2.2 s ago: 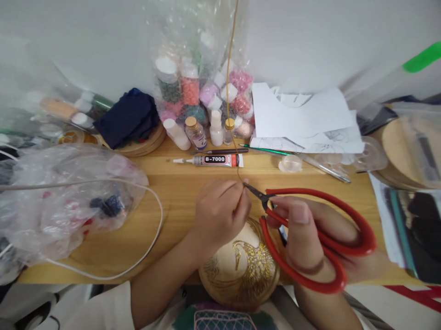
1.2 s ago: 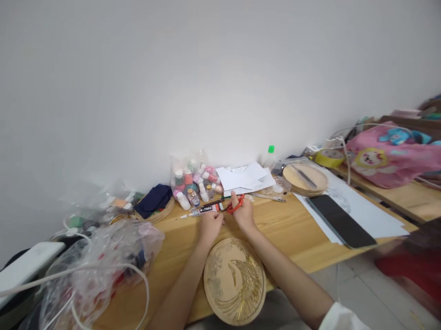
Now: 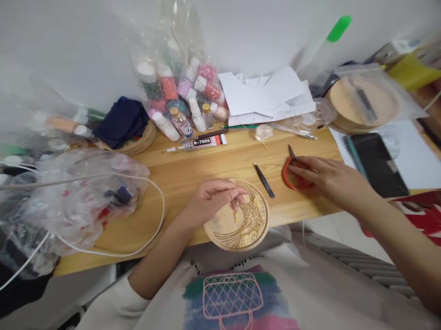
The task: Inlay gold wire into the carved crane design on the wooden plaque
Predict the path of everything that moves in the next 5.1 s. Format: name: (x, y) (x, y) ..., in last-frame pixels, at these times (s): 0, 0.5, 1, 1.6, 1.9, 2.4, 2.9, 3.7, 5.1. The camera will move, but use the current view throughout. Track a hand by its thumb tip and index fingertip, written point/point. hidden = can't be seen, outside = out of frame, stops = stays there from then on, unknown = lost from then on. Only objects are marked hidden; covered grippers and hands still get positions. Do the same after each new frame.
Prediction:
black tweezers: (264, 181) (264, 181) (264, 181) (264, 181) (264, 181) (264, 181) (264, 181) (268, 182) (266, 193)
short gold wire piece: (241, 192) (255, 194) (257, 198) (260, 199) (261, 201) (260, 205) (259, 200) (237, 189) (231, 186)
left hand: (243, 190)/(248, 197) (256, 197)/(259, 214) (259, 202)/(264, 221) (260, 203)/(268, 221) (264, 206)/(267, 228) (262, 208)/(266, 231) (263, 206)/(268, 216) (239, 193)/(246, 188) (233, 195)/(240, 189)
right hand: (306, 174)/(288, 170) (261, 197)/(257, 194) (259, 197)/(261, 199) (263, 196)/(266, 205) (262, 202)/(266, 200) (260, 202)/(263, 202) (265, 187)/(264, 195) (268, 173)/(254, 168) (246, 197)/(238, 187)

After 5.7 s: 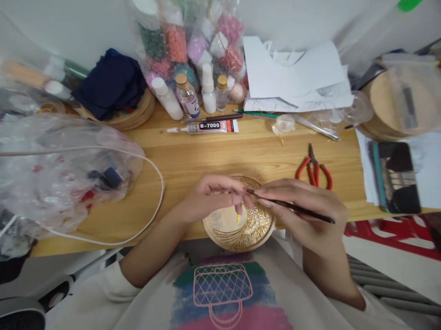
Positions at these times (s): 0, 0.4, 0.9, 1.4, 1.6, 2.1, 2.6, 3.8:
black tweezers: (293, 206) (281, 202) (266, 195) (277, 194) (272, 195) (267, 195) stops
left hand: (249, 200)/(251, 198) (222, 181)/(229, 171) (227, 207)/(231, 190) (230, 210)/(240, 193) (230, 209)/(239, 191) (230, 211)/(237, 191) (230, 206)/(233, 191) (229, 207)/(236, 192)
right hand: (262, 205)/(258, 198) (262, 204)/(255, 200) (250, 196)/(243, 197) (259, 197)/(253, 195) (257, 198)/(250, 194) (252, 197)/(245, 194) stops

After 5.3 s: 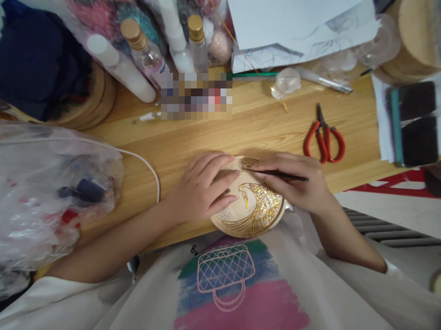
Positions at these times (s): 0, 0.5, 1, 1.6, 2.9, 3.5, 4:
black tweezers: (277, 173) (276, 172) (276, 173) (288, 169) (289, 162) stops
short gold wire piece: (245, 170) (245, 168) (245, 168) (247, 161) stops
right hand: (258, 176)/(250, 172) (258, 176)/(249, 172) (258, 175)/(249, 172) (263, 170)/(259, 165) (263, 163)/(263, 159) stops

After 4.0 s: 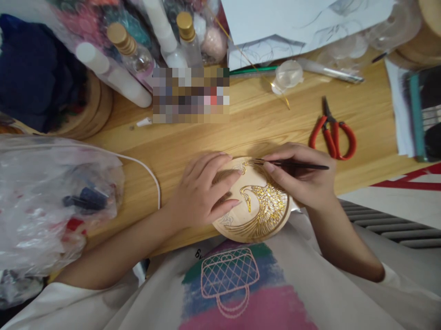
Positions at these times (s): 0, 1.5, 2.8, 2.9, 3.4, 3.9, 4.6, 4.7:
black tweezers: (291, 164) (281, 177) (296, 155) (297, 157) (291, 161) (282, 163) (255, 164) (255, 164)
short gold wire piece: (249, 161) (246, 171) hidden hidden hidden hidden hidden hidden
left hand: (236, 200)/(240, 175) (236, 199)/(239, 178) (219, 180)/(230, 167) (225, 188)/(232, 168) (233, 196)/(233, 166) (232, 195)/(231, 168) (232, 196)/(235, 168) (233, 196)/(235, 168)
right hand: (264, 167)/(264, 163) (258, 181)/(254, 178) (272, 152)/(268, 144) (274, 153)/(269, 146) (281, 167)/(282, 148) (274, 167)/(272, 159) (258, 167)/(245, 159) (257, 167)/(245, 161)

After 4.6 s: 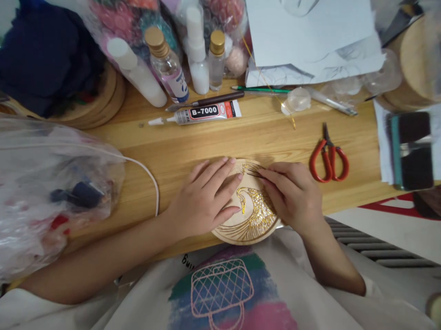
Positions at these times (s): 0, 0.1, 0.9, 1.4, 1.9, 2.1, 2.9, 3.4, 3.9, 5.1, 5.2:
right hand: (264, 179)/(254, 171) (264, 179)/(253, 172) (262, 181)/(258, 172) (260, 181)/(250, 172) (260, 180)/(249, 172) (259, 181)/(249, 173) (255, 182)/(246, 178) stops

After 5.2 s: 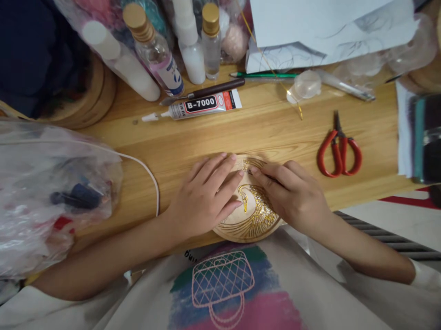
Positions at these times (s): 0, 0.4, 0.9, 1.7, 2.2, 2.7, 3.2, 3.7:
left hand: (239, 199)/(241, 174) (239, 198)/(240, 174) (238, 198)/(240, 175) (234, 195)/(242, 176) (234, 198)/(243, 178) (233, 199)/(241, 182) (229, 196)/(247, 178) (210, 128)/(204, 106)
right hand: (258, 181)/(247, 174) (259, 181)/(247, 180) (260, 182)/(254, 183) (289, 161)/(280, 145) (290, 160)/(281, 144) (289, 159)/(283, 145) (292, 159)/(281, 149) (302, 160)/(285, 152)

